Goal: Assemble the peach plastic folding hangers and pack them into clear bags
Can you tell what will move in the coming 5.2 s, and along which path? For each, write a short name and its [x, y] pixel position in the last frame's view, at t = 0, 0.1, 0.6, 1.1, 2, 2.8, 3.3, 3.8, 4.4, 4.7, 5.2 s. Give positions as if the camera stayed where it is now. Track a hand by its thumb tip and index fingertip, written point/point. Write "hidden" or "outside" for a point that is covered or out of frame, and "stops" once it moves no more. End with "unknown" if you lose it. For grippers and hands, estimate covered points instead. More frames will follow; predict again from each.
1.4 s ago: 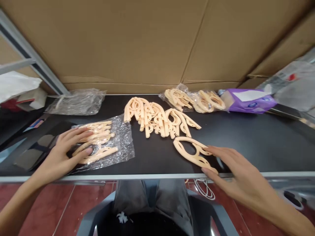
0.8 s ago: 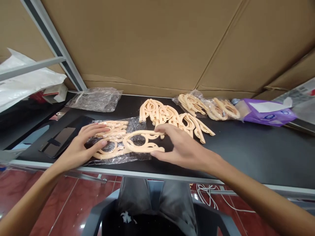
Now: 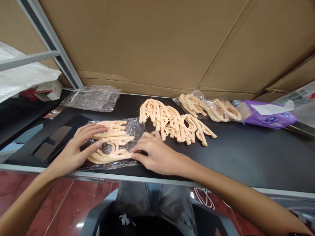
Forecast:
clear bag filled with peach hangers: [112, 142] [109, 141] [111, 141] [111, 141] [111, 142] [111, 143] [112, 144] [127, 157] [125, 162] [126, 163] [128, 157]
peach folding hanger: [188, 127] [188, 127] [191, 127] [209, 136] [159, 145] [122, 147] [110, 154] hidden hidden hidden hidden
left hand: [102, 143]/[106, 131] [104, 145]/[107, 132] [104, 148]/[108, 133] [102, 146]/[108, 132] [105, 147]/[106, 133] [103, 146]/[105, 127] [107, 154]/[113, 136] [117, 157]/[131, 141] [146, 222]/[139, 208] [107, 203]/[114, 209] [128, 199]/[145, 188]
right hand: [130, 155]/[131, 159] [125, 153]/[125, 155] [190, 140]/[194, 126] [216, 149]/[221, 136] [170, 160]/[160, 133] [143, 139]/[142, 143] [148, 142]/[141, 141] [169, 156]/[167, 158] [157, 157]/[157, 160] [157, 158]/[156, 160] [152, 153]/[148, 152]

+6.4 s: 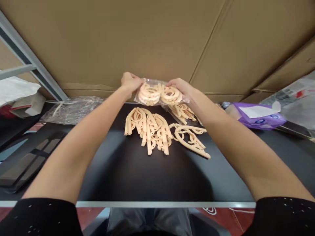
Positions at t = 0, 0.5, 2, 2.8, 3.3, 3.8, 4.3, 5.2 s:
clear bag filled with peach hangers: [147, 124] [157, 108] [156, 111] stops
peach folding hanger: [190, 138] [190, 138] [196, 144] [204, 162] stops
clear plastic bag: hidden hidden [77, 112] [138, 155] [132, 163] [139, 171] [128, 176] [124, 165]
stack of empty clear bags: [74, 110] [74, 110] [73, 114] [73, 133] stops

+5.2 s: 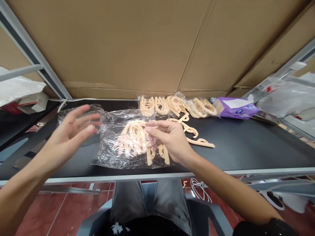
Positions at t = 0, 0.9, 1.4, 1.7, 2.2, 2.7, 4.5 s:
peach folding hanger: [190, 133] [192, 138] [199, 141] [202, 142] [189, 143] [191, 149] [100, 142]
clear plastic bag: [130, 139] [142, 149] [144, 148] [148, 148] [149, 147] [147, 148] [100, 140]
peach folding hanger: hidden [174, 123] [174, 123] [174, 123] [174, 123] [174, 123] [182, 126]
left hand: [98, 126]/[92, 108] [131, 166]/[139, 122] [135, 165]/[142, 120] [138, 167]/[147, 121] [139, 164]/[148, 121] [139, 164]/[144, 122] [105, 147]/[93, 117]
right hand: [145, 129]/[144, 128] [207, 151]/[203, 149] [224, 151]/[214, 146] [219, 164]/[214, 156] [196, 163]/[187, 132] [197, 163]/[191, 147] [198, 131]/[194, 127]

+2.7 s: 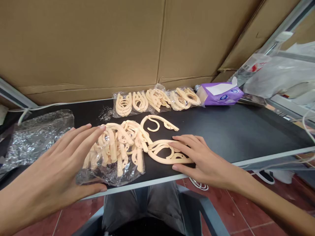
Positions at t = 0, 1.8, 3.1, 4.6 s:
peach folding hanger: [168, 151] [38, 168] [39, 184] hidden
clear plastic bag: [111, 161] [44, 163] [59, 174] [65, 171]
peach folding hanger: [154, 123] [163, 123] hidden hidden
left hand: [104, 181]/[101, 131] [55, 169]/[28, 136] [63, 186]/[51, 151] [71, 180]/[58, 146]
right hand: [175, 166]/[169, 148] [177, 127]/[175, 123] unknown

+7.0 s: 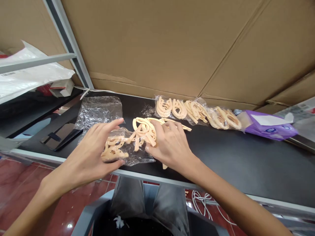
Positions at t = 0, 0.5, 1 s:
peach folding hanger: [154, 126] [156, 125] [171, 126]
right hand: [151, 141]/[151, 124] [163, 133]/[161, 128] [184, 125]/[183, 122]

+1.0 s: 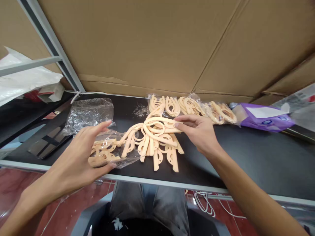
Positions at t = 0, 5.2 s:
peach folding hanger: [161, 126] [167, 122]
right hand: [174, 124]/[173, 121] [244, 141]/[242, 137]

